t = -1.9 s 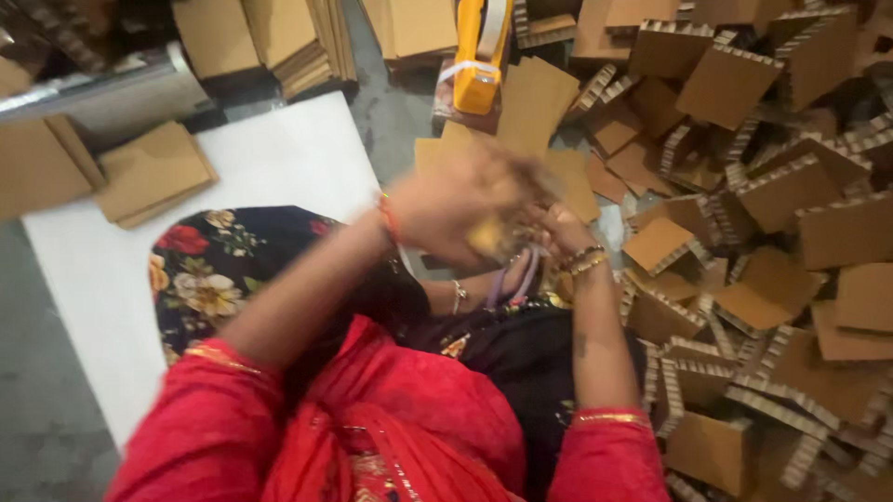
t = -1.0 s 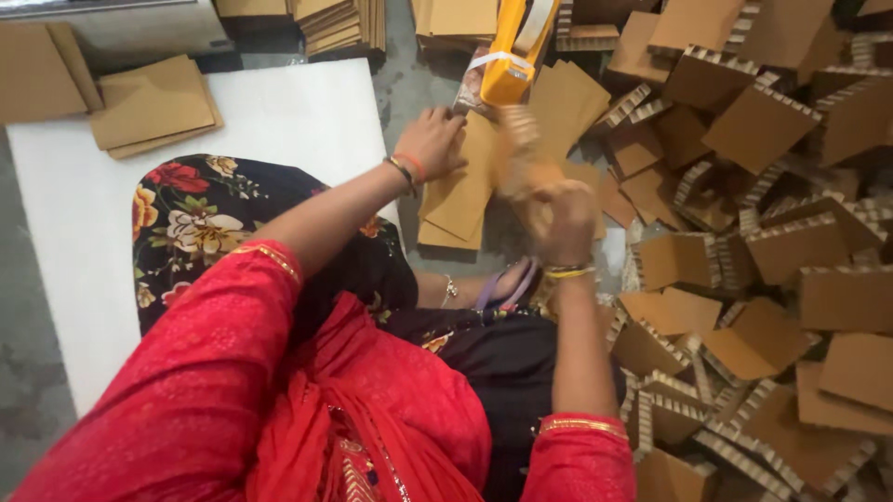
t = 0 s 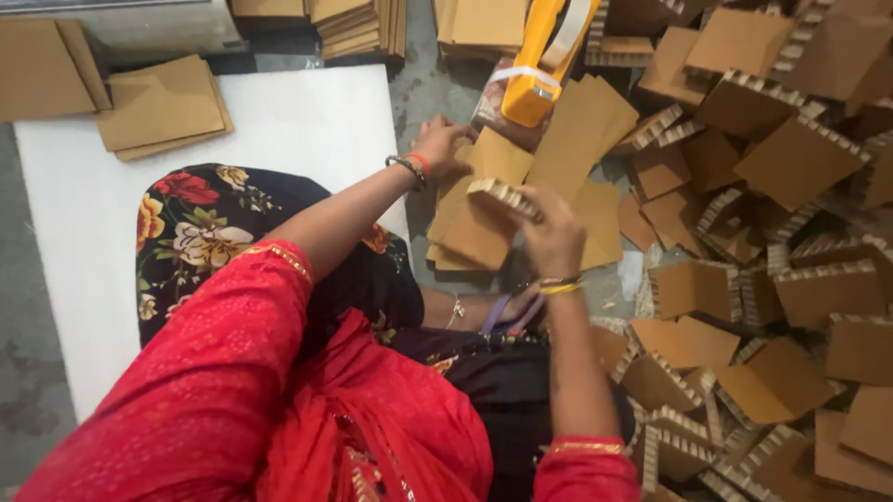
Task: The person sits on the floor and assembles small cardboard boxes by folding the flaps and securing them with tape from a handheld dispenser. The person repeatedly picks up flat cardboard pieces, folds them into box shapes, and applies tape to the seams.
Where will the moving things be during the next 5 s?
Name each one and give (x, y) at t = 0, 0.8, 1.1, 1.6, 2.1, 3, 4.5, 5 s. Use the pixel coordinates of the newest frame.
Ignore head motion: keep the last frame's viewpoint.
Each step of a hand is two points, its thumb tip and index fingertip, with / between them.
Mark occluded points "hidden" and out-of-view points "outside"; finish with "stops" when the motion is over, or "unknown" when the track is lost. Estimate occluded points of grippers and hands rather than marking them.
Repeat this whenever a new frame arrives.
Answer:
folded honeycomb cardboard piece: (495, 216) (483, 226) (499, 212) (506, 216) (494, 212) (505, 198) (486, 187) (481, 201)
flat tan cardboard sheet: (481, 188) (472, 205) (482, 189) hidden hidden hidden hidden hidden
flat tan cardboard sheet: (597, 223) (597, 223) (599, 223) (607, 202) (499, 195) (503, 196) (503, 174) (493, 192)
left hand: (470, 176)/(475, 142) (488, 190)/(488, 178) (481, 175)/(503, 167) (482, 180)/(498, 170) (470, 184)/(494, 167) (493, 204)/(514, 166) (494, 190)/(494, 172) (482, 201)/(494, 172)
right hand: (516, 215)/(523, 192) (511, 215)/(529, 200) (579, 244)/(619, 221) (606, 214)/(615, 229) (485, 220)/(541, 186) (512, 209)/(524, 185) (517, 185)/(529, 208) (538, 127)/(551, 146)

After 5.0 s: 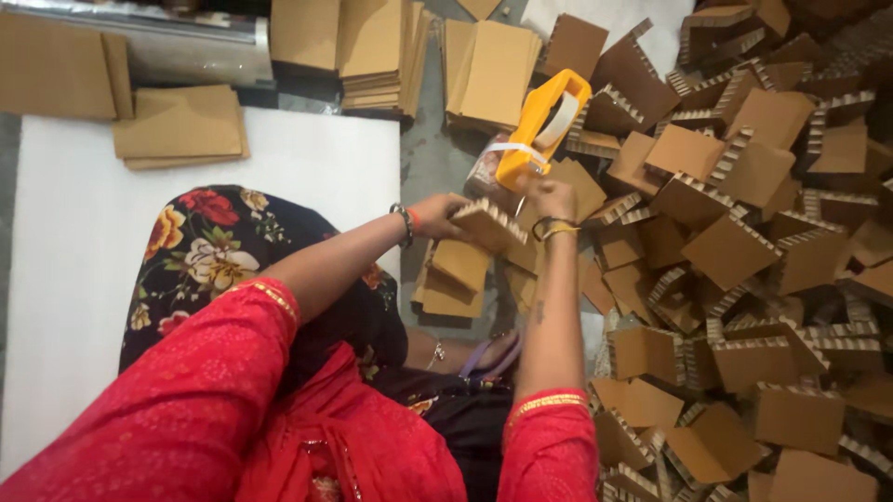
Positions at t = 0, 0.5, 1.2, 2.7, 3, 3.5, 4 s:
folded honeycomb cardboard piece: (481, 234) (507, 291) (473, 247) (490, 225) (489, 219) (494, 216) (498, 231)
flat tan cardboard sheet: hidden (527, 295) hidden hidden hidden hidden (508, 221)
flat tan cardboard sheet: (481, 231) (469, 238) (451, 247) (487, 228) (489, 221) (492, 219) hidden
left hand: (469, 239)/(481, 215) (487, 300)/(528, 270) (470, 240)/(484, 206) (478, 213)/(483, 187) (476, 209)/(482, 181) (473, 202)/(496, 180) (474, 225)/(496, 223)
right hand: (521, 181)/(530, 199) (533, 277)/(528, 264) (478, 256)/(492, 243) (548, 195)/(542, 214) (498, 229)/(514, 247) (533, 173)/(535, 184) (521, 224)/(533, 212)

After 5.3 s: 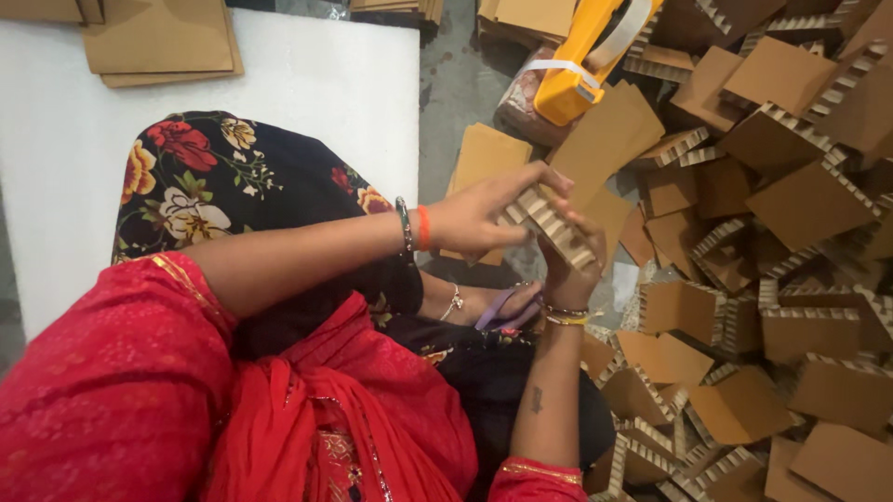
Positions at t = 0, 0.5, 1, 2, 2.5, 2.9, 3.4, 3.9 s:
folded honeycomb cardboard piece: (553, 230) (534, 215) (520, 179) (534, 177) (548, 282) hidden hidden hidden
left hand: (526, 236)/(560, 190) (497, 258)/(556, 193) (487, 214)/(526, 161) (492, 225)/(533, 176) (487, 305)/(538, 294) unknown
right hand: (550, 232)/(570, 217) (541, 226)/(575, 208) (604, 68)/(600, 95) (557, 134)/(556, 138) (559, 243)/(556, 234) (772, 297)/(818, 307) (699, 322)/(735, 341) (729, 307)/(796, 330)

